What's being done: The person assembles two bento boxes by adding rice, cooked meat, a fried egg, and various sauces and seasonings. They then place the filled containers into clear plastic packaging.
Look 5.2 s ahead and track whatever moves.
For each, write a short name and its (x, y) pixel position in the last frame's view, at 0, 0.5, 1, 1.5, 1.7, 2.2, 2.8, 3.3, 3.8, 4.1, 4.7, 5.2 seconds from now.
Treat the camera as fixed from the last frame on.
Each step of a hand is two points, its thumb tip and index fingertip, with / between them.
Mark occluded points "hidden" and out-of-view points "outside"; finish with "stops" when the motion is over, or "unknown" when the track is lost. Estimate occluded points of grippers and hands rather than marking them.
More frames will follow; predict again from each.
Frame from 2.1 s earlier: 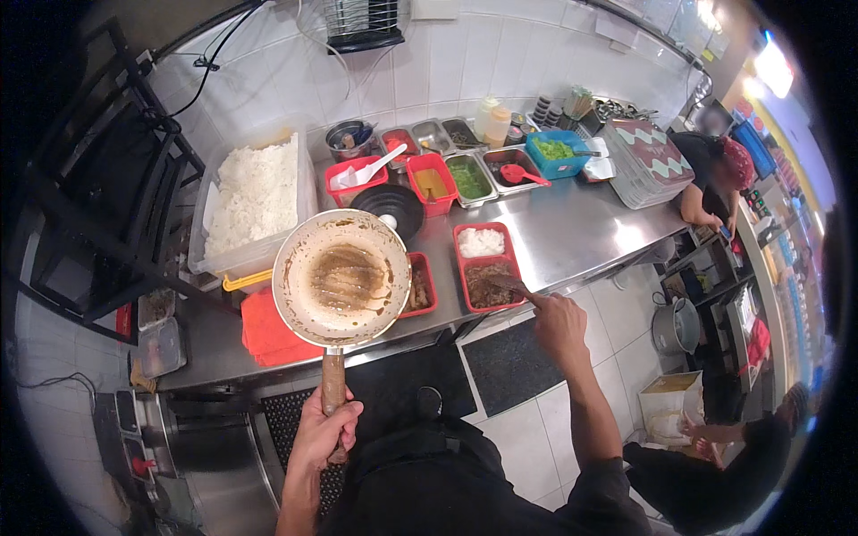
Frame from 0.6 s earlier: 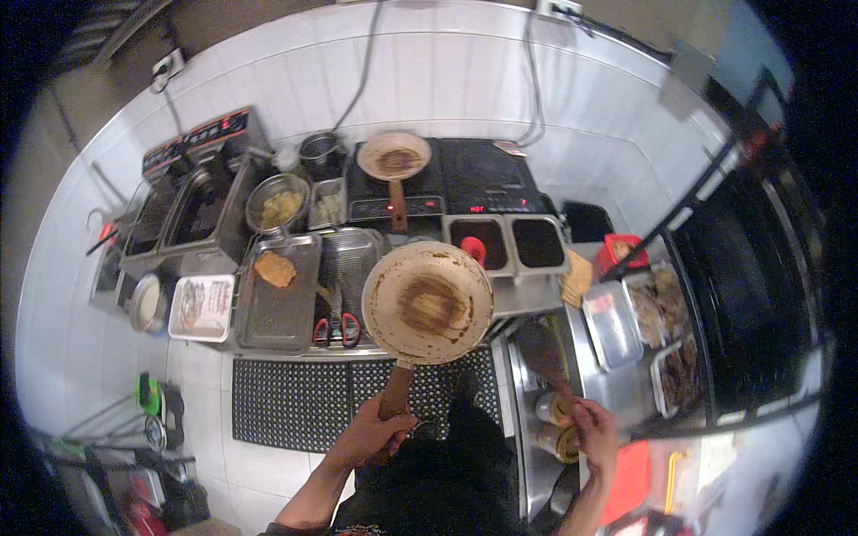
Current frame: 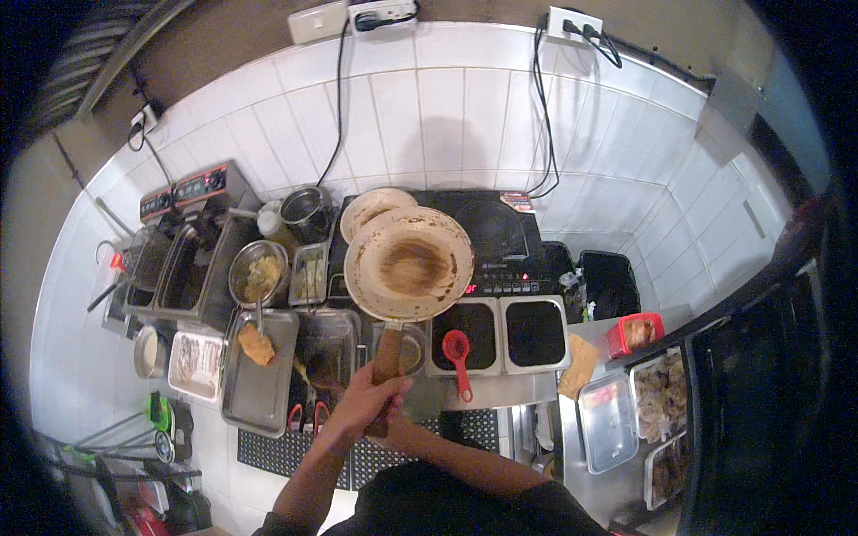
stained cream frying pan with wooden handle: (409, 264) (492, 234) (501, 276) stops
left hand: (409, 382)/(399, 376) (498, 316)/(491, 317) (516, 361)/(506, 359) (490, 425)/(484, 408) (445, 462)/(454, 451) (456, 501)/(464, 495) outside outside outside outside outside outside
right hand: (357, 417)/(349, 401) (480, 427)/(474, 408) (516, 435)/(516, 423) (501, 474)/(504, 457) (483, 516)/(490, 500) outside outside outside outside outside unknown

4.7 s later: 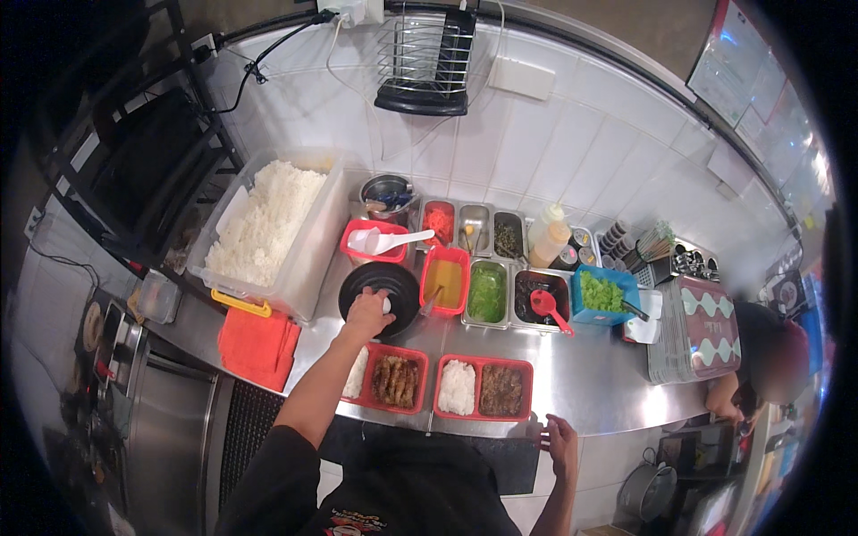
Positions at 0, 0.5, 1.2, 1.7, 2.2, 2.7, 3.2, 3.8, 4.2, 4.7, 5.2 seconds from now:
white egg: (385, 304) (333, 341) (304, 416) (288, 462) (321, 427) (487, 388) (505, 393) (500, 392) stops
long metal spoon: hidden hidden (404, 183) (423, 179) (522, 265) (531, 406) (535, 406) (524, 403) (535, 351) (526, 350) (518, 352)
left hand: (388, 318)/(386, 294) (323, 329)/(339, 334) (280, 489)/(295, 504) (300, 450)/(306, 460) (306, 413)/(326, 412) (478, 383)/(486, 380) (491, 391)/(501, 387) (493, 393)/(492, 381) (495, 383)/(497, 372) (503, 394)/(497, 374) (499, 395)/(493, 374)
right hand: (551, 421)/(546, 417) (526, 354)/(521, 350) (419, 175)/(416, 173) (449, 182)/(446, 176) (550, 309)/(539, 304) (527, 443)/(520, 442) (537, 440)/(540, 429) (531, 430)/(531, 416) (520, 384)/(529, 376) (504, 384)/(519, 379) (500, 386)/(515, 380)

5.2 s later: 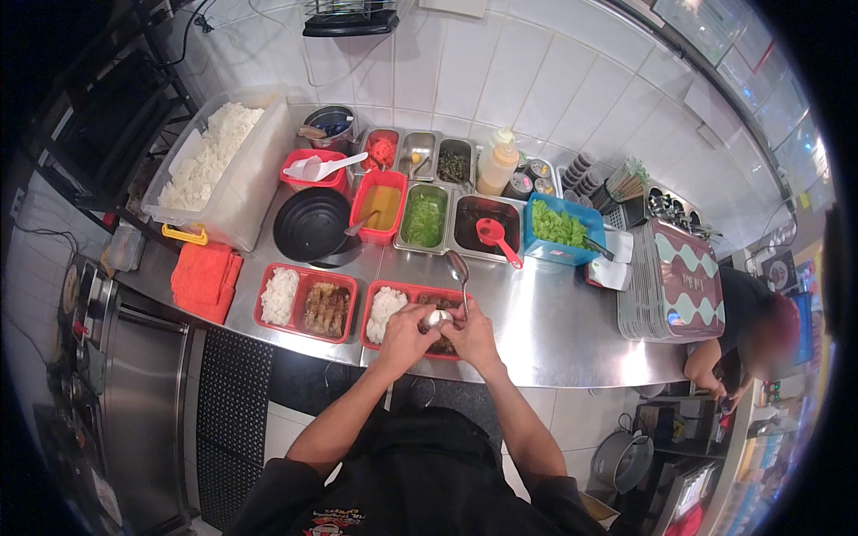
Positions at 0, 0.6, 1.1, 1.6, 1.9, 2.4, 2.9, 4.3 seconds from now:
white egg: (440, 319) (441, 317) (445, 315) (441, 320) (432, 324) (245, 318) (33, 257) hidden
long metal spoon: (463, 284) (457, 286) (470, 289) (492, 305) (473, 303) (360, 257) hidden (353, 125)
left hand: (439, 330)/(432, 306) (435, 332)/(435, 308) (427, 325)/(440, 299) (431, 326)/(428, 298) (434, 338)/(426, 308) (252, 328)/(237, 314) (37, 256)/(31, 269) (252, 431)/(255, 429)
right hand: (442, 321)/(459, 316) (446, 329)/(458, 305) (456, 331)/(473, 318) (463, 331)/(477, 333) (448, 327)/(461, 331) (345, 299)/(356, 291) (326, 245)/(347, 235) (369, 117)/(370, 113)

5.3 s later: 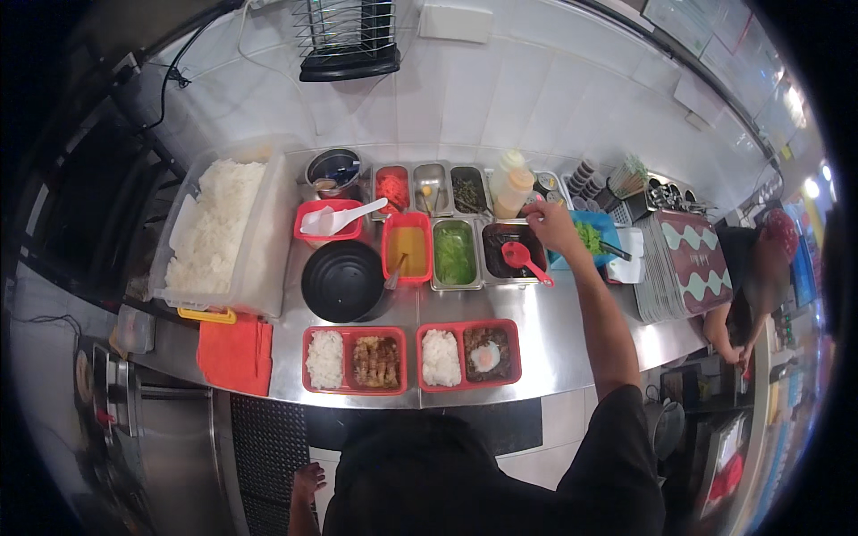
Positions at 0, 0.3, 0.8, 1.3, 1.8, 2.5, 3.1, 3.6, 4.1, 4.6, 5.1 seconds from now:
small metal tongs: (516, 214) (446, 210) (404, 197) (413, 186) (408, 183) (414, 178) (413, 184) (497, 212) (521, 338) (519, 332) (516, 333)
left hand: (318, 471)/(322, 463) (347, 495)/(349, 491) (339, 500)/(342, 496) (333, 500)/(336, 495) (337, 504)/(340, 499) (336, 500)/(341, 497) (335, 500)/(338, 494) (341, 489)/(344, 482) (352, 484)/(354, 476) stops
right hand: (531, 215)/(528, 208) (454, 213)/(453, 208) (401, 206)/(413, 201) (421, 186)/(426, 182) (423, 181)/(425, 179) (425, 177)/(427, 175) (427, 182)/(430, 181) (521, 221)/(519, 221) (542, 346)/(541, 344) (530, 338)/(533, 340) (531, 338)/(534, 338)

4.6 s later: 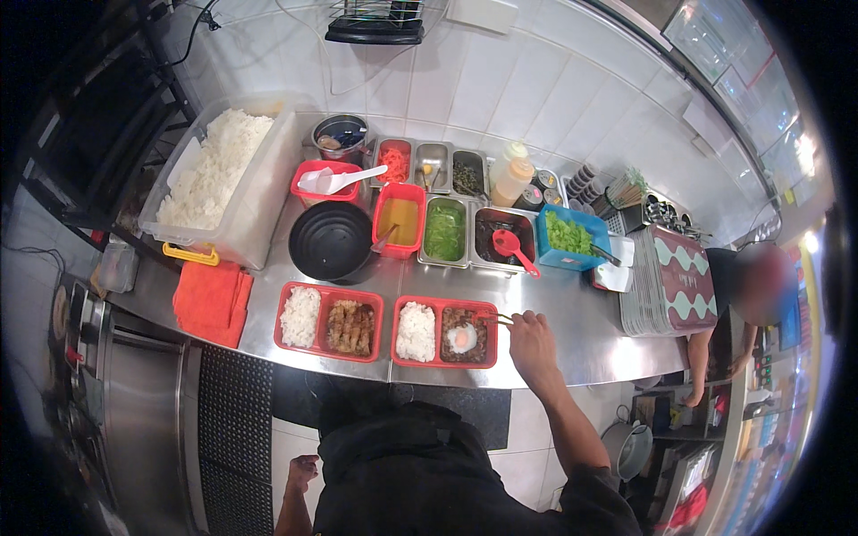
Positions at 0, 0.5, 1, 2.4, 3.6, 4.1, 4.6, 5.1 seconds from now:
small metal tongs: (500, 319) (497, 319) (506, 320) (507, 316) (417, 153) (418, 155) stops
left hand: (314, 464)/(318, 456) (313, 461)/(315, 452) (310, 456)/(314, 448) (303, 449)/(309, 442) (258, 323)/(253, 318) stops
right hand: (510, 327)/(513, 329) (511, 326)/(514, 327) (518, 330)/(520, 331) (516, 326)/(521, 321) (422, 154)/(426, 148) (424, 151)/(427, 149) (422, 155)/(426, 155) (423, 156)/(426, 156)

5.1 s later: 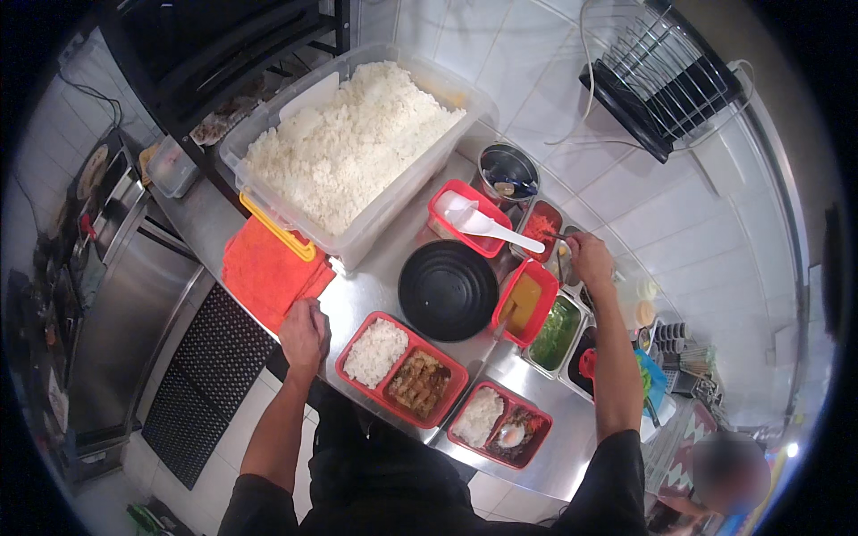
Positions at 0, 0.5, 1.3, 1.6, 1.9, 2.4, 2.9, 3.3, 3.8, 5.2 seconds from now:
small metal tongs: (558, 236) (578, 229) (508, 373) (471, 379) (469, 377) (466, 375) (454, 372) (464, 376) (469, 376) (558, 239)
right hand: (569, 239)/(569, 238) (588, 234)/(589, 234) (530, 385)/(532, 375) (483, 391)/(487, 386) (482, 389)/(487, 385) (487, 391)/(488, 384) (469, 383)/(470, 375) (487, 386)/(486, 380) (493, 388)/(492, 382) (566, 238)/(573, 242)

